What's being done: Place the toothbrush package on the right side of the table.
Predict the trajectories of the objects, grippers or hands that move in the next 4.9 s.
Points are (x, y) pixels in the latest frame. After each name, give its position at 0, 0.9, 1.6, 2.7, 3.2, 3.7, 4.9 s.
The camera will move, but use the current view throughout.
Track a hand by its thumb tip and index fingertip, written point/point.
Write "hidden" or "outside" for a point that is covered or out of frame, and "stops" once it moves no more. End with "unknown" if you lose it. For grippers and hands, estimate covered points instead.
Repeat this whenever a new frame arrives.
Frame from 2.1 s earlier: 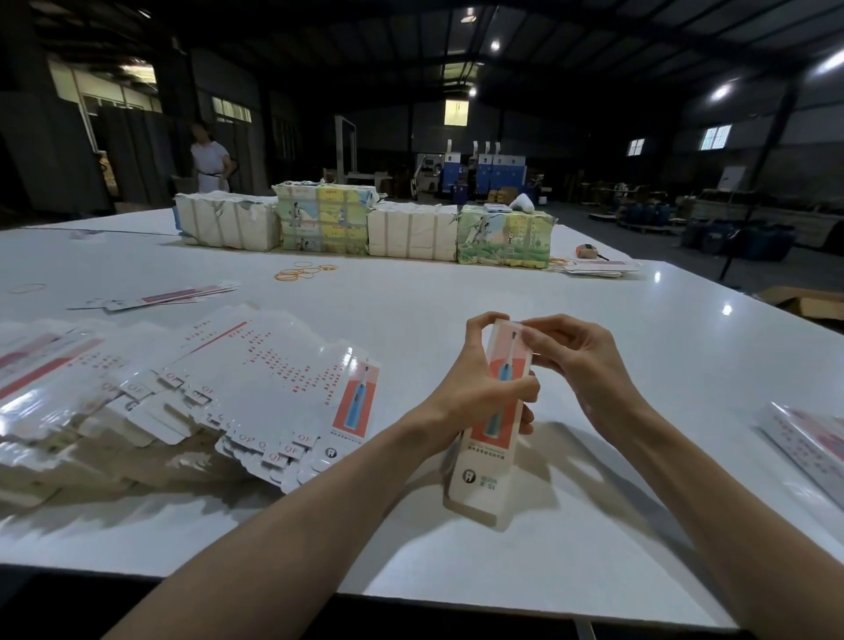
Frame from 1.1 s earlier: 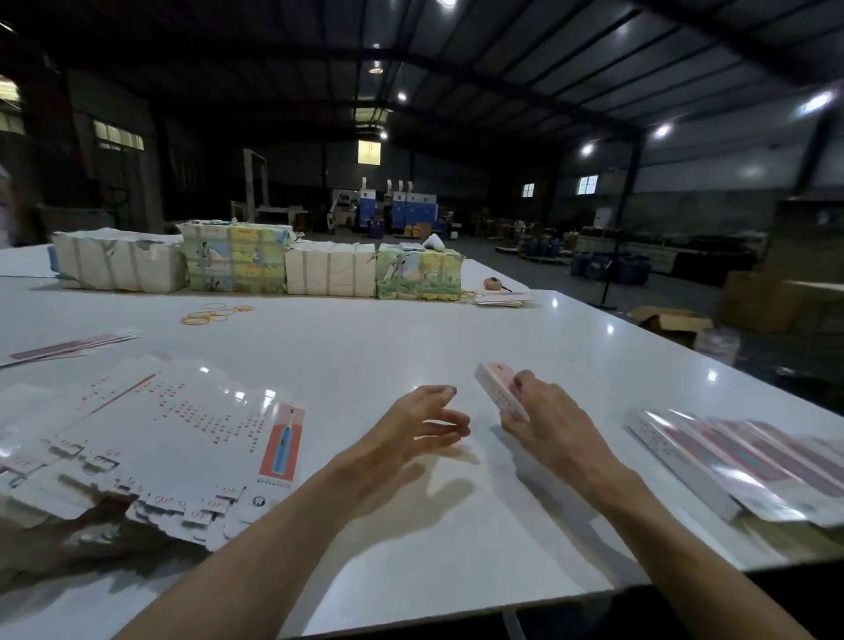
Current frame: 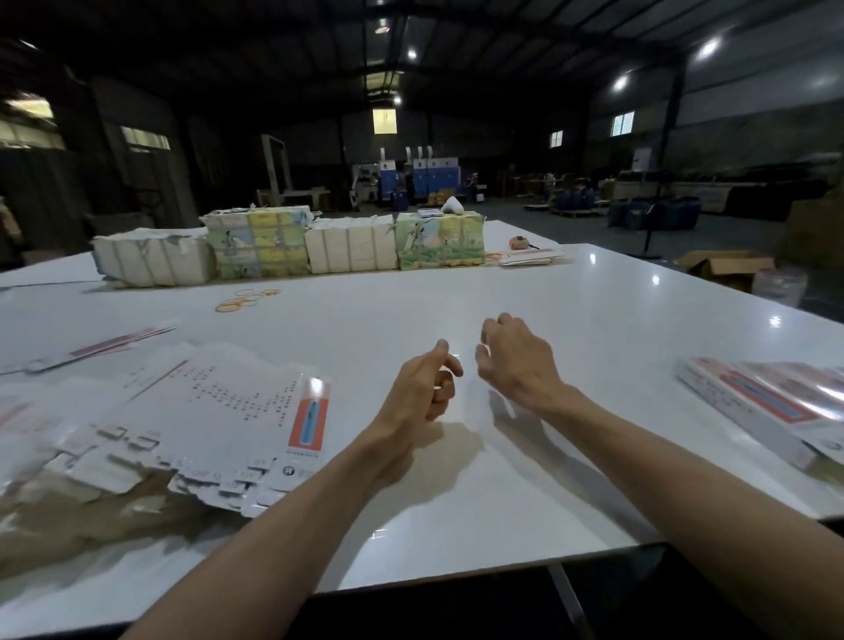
white and red toothbrush box: (301, 420) (278, 427) (402, 368) (441, 395) (450, 394) (416, 371) (432, 394)
left hand: (445, 343)/(461, 379) (315, 423)/(267, 388) (401, 338)/(409, 338) (417, 329)/(459, 357) (440, 327)/(482, 355) (412, 314)/(441, 343) (464, 361)/(429, 309)
right hand: (483, 342)/(488, 339) (482, 354)/(472, 353) (478, 345)/(468, 343) (450, 328)/(450, 327) (471, 306)/(469, 322) (454, 309)/(458, 292) (440, 328)/(440, 313)

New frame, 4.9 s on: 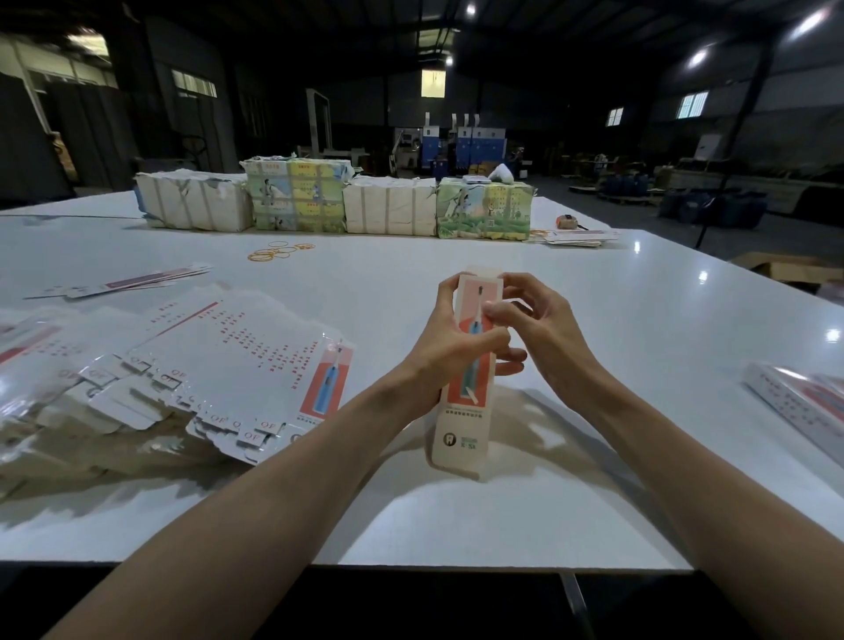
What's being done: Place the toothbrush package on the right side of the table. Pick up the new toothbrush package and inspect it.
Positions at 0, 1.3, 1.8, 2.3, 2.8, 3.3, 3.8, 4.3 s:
white and red toothbrush box: (470, 369) (472, 385) (468, 383) (470, 385) (487, 385) (619, 369) outside (832, 422)
left hand: (510, 337)/(476, 276) (522, 367)/(496, 291) (516, 362)/(488, 290) (516, 356)/(482, 292) (478, 300)/(472, 300) (514, 317)/(513, 323) (535, 365)/(550, 356) (493, 359)/(501, 367)
right hand: (488, 297)/(489, 281) (518, 293)/(513, 292) (516, 298)/(501, 289) (510, 299)/(502, 302) (497, 306)/(494, 304) (584, 363)/(604, 332) (801, 420)/(802, 386) (553, 331)/(547, 324)

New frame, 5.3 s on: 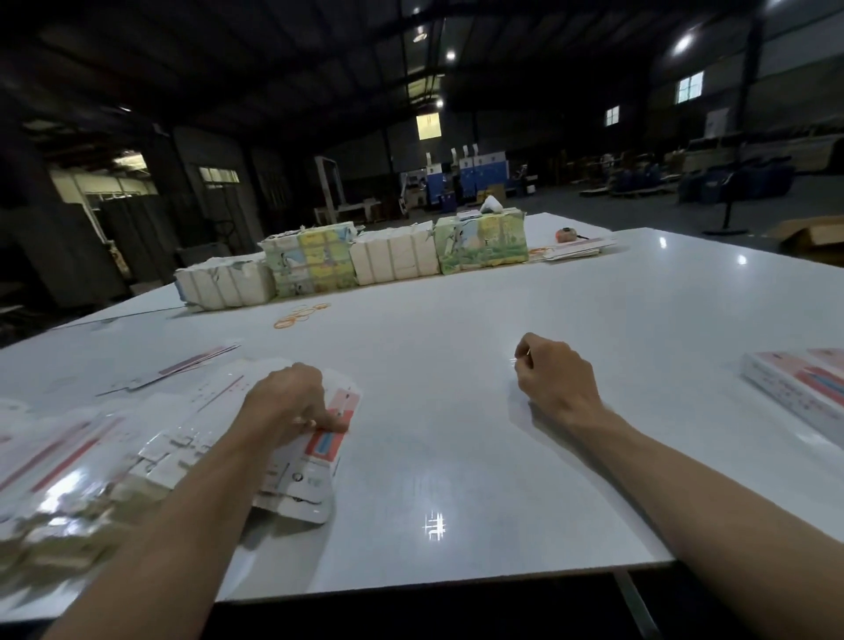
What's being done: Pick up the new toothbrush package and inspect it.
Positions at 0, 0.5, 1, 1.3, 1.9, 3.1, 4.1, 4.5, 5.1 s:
white and red toothbrush box: (314, 438) (414, 369) (468, 406) (468, 412) (463, 401) (449, 400) (457, 414) stops
left hand: (345, 427)/(302, 395) (426, 345)/(431, 335) (451, 333)/(494, 366) (451, 339)/(495, 372) (472, 330)/(502, 375) (498, 364)/(454, 305) (515, 394)/(484, 328) (514, 396)/(476, 322) (517, 398)/(484, 317)
right hand: (530, 357)/(525, 362) (521, 346)/(509, 345) (484, 337)/(477, 325) (480, 338)/(476, 333) (488, 316)/(479, 323) (468, 339)/(470, 310) (510, 314)/(494, 321) (507, 329)/(495, 328) (513, 331)/(497, 331)

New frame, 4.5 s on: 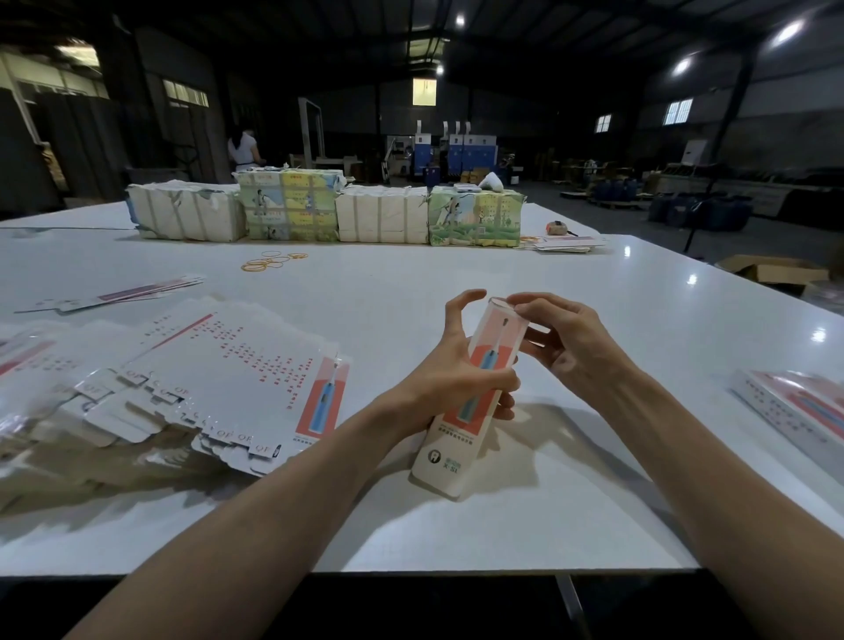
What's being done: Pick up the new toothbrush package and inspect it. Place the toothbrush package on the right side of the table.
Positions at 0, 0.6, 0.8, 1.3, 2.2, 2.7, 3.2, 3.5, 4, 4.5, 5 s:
white and red toothbrush box: (472, 396) (477, 398) (475, 399) (462, 395) (509, 375) (793, 427) (793, 400) stops
white and red toothbrush box: (311, 406) (311, 406) (311, 406) (311, 406) (311, 406) (311, 406) (311, 406) (311, 406) (311, 406) (297, 401) (431, 349)
left hand: (521, 381)/(490, 296) (523, 383)/(501, 292) (521, 382)/(500, 298) (510, 366)/(479, 300) (469, 298)/(478, 311) (512, 363)/(515, 346) (506, 372)/(525, 374) (496, 369)/(513, 378) (401, 378)/(373, 344) (318, 398)/(282, 349) (438, 305)/(437, 321)
right hand: (519, 309)/(509, 306) (524, 312)/(510, 309) (522, 314)/(506, 308) (505, 311)/(496, 305) (468, 352)/(479, 334) (741, 410)/(745, 383) (639, 342)/(636, 329) (520, 335)/(521, 337) (531, 338)/(524, 337) (530, 338)/(522, 338) (521, 318)/(512, 311)

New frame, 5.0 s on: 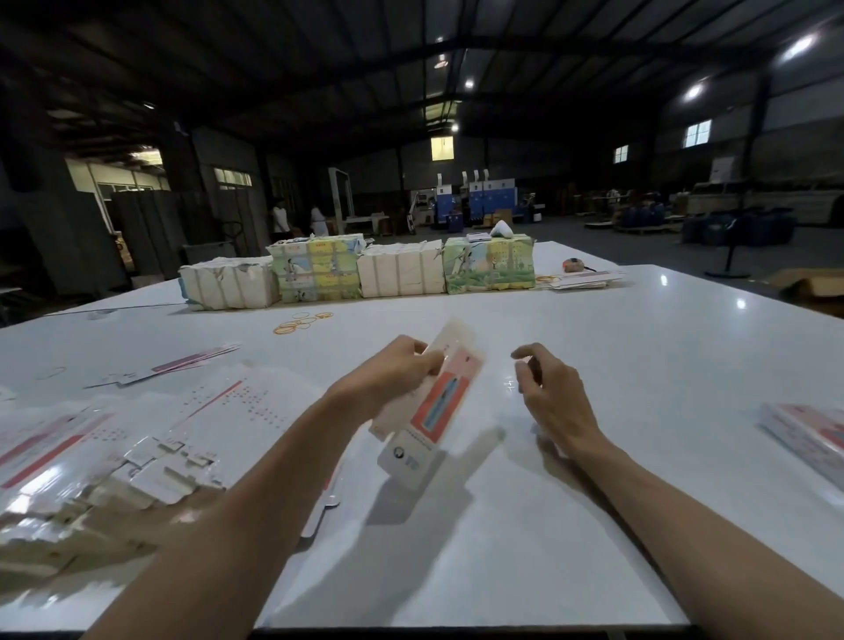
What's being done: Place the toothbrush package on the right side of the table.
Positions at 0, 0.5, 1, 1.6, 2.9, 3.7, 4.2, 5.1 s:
white and red toothbrush box: (430, 402) (472, 414) (472, 428) (472, 415) (470, 437) (466, 441) stops
left hand: (439, 358)/(440, 373) (452, 356)/(492, 377) (464, 362)/(506, 396) (487, 358)/(508, 399) (513, 409)/(477, 353) (515, 419)/(487, 357) (519, 426)/(486, 345) (509, 416)/(479, 357)
right hand: (523, 364)/(514, 358) (487, 365)/(492, 335) (493, 355)/(491, 354) (509, 338)/(492, 342) (500, 347)/(490, 347) (508, 339)/(495, 354) (512, 351)/(500, 352) (499, 363)/(488, 360)

